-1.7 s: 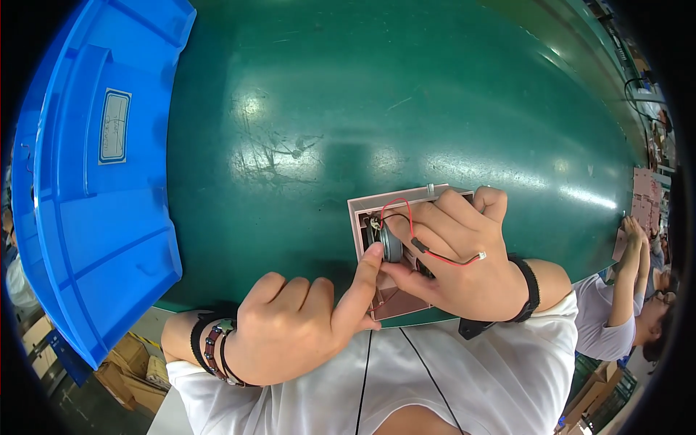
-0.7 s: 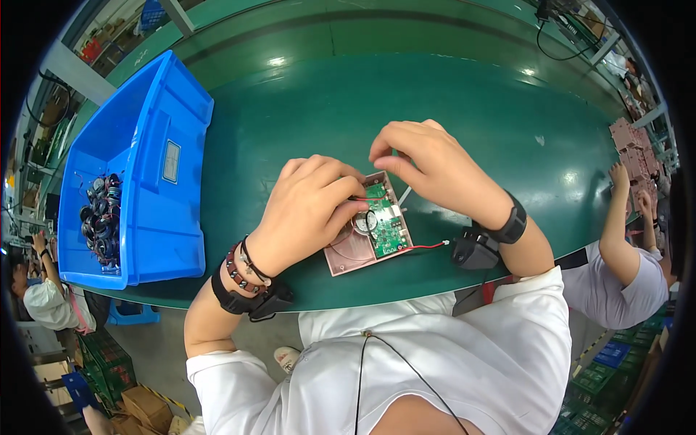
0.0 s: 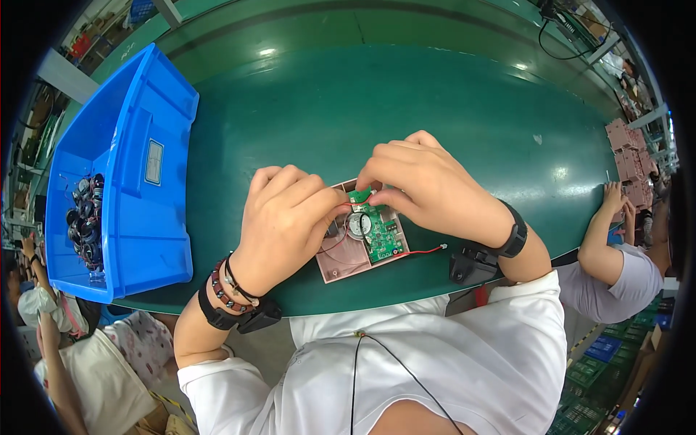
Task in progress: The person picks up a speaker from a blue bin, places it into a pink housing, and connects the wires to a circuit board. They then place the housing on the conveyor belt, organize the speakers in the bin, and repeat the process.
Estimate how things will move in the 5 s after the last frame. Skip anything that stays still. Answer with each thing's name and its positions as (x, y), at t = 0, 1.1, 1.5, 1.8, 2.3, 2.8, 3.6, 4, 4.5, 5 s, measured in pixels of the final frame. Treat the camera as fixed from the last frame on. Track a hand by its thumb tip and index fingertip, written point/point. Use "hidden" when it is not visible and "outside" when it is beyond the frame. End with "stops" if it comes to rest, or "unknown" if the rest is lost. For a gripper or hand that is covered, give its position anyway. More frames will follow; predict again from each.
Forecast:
pink housing with circuit board: (359, 228) (366, 241) (366, 242) (367, 241) (360, 234) (357, 239) (360, 234) (360, 229) (416, 185) (538, 121)
round speaker with wires: hidden (334, 229) (334, 229) (335, 229) (334, 228) (323, 222) (330, 222) (333, 222) (399, 175) (539, 106)
left hand: (342, 206)/(337, 203) (338, 238)/(333, 182) (338, 237)/(331, 184) (340, 237)/(332, 184) (333, 205)/(331, 200) (333, 205)/(330, 197) (332, 203)/(331, 201) (328, 196)/(326, 185) (303, 196)/(304, 182) (318, 218)/(321, 199)
right hand: (373, 199)/(368, 188) (362, 205)/(363, 195) (368, 202)/(367, 196) (366, 202)/(366, 195) (355, 212)/(360, 201) (358, 199)/(362, 194) (358, 193)/(359, 189) (357, 201)/(362, 190) (411, 228)/(415, 218) (366, 50)/(367, 27)

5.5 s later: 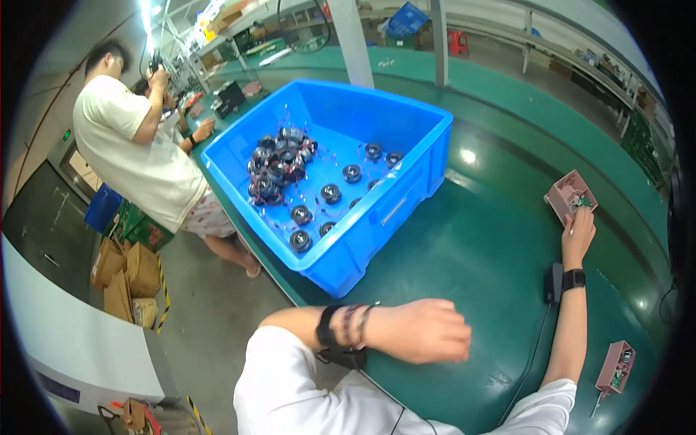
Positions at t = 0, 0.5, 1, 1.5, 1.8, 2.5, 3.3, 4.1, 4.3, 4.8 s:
pink housing with circuit board: (571, 199) (506, 311) (475, 336) (474, 339) (470, 352) (478, 365) (478, 365) (464, 368) stops
round speaker with wires: hidden hidden hidden (287, 83) (432, 373) (460, 330) (452, 366) (458, 362) stops
left hand: (449, 359)/(457, 354) (303, 117)/(297, 107) (345, 193)/(355, 175) (285, 91)/(293, 67) (406, 378)/(435, 366) (456, 325)/(463, 316) (458, 327)/(469, 348) (440, 380)/(457, 323) (432, 390)/(452, 323) (427, 392)/(434, 336)
right hand: (568, 217)/(574, 213) (496, 344)/(505, 343) (460, 374)/(472, 374) (453, 377)/(466, 376) (457, 394)/(466, 391) (473, 377)/(482, 366) (440, 388)/(460, 346) (448, 381)/(474, 353) (443, 377)/(469, 354) (445, 374)/(469, 356)

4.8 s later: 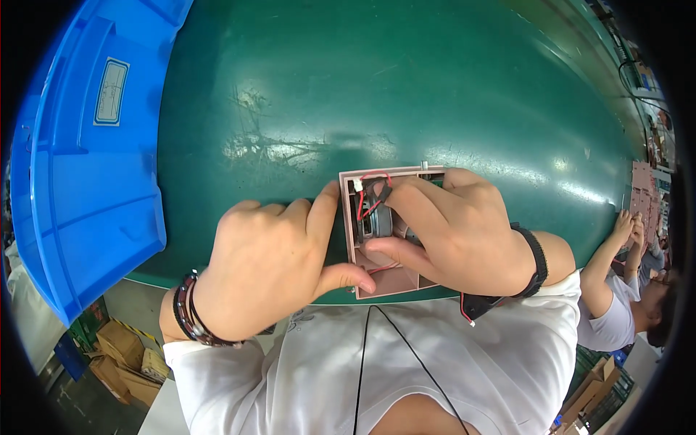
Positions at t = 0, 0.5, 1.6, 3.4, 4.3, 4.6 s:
pink housing with circuit board: (391, 232) (401, 233) (401, 230) (398, 227) (404, 228) (421, 266)
left hand: (369, 289)/(318, 200) (373, 292)/(329, 259) (308, 246)/(332, 214) (316, 267)/(360, 234) (333, 221)/(343, 213) (400, 205)/(379, 206)
right hand: (376, 251)/(395, 204) (381, 256)/(398, 211) (382, 244)/(402, 210) (385, 242)/(400, 215) (383, 227)/(390, 195) (392, 214)/(410, 195)

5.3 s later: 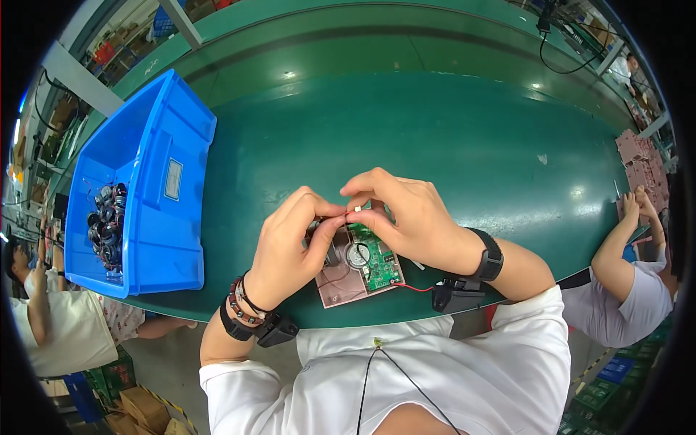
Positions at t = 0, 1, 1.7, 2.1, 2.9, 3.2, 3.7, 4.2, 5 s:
pink housing with circuit board: (357, 253) (352, 258) (355, 260) (356, 259) (356, 260) (360, 262) (359, 261) (362, 261) (410, 212)
round speaker with wires: (325, 248) (327, 250) (324, 241) (327, 244) (332, 250) (334, 253) (335, 253) (335, 248) (392, 202)
left hand: (340, 222)/(332, 213) (343, 222)/(331, 211) (353, 223)/(349, 214) (348, 223)/(342, 218) (351, 225)/(348, 219) (344, 205)/(340, 196) (341, 200)/(346, 197) (331, 193)/(345, 192) (308, 210)/(314, 186)
right hand: (351, 216)/(349, 191) (367, 239)/(368, 232) (363, 230)/(368, 220) (361, 242)/(364, 230) (363, 241)/(370, 231) (365, 238)/(372, 228) (366, 235)/(370, 226) (370, 235)/(371, 225) (418, 262)/(420, 259)

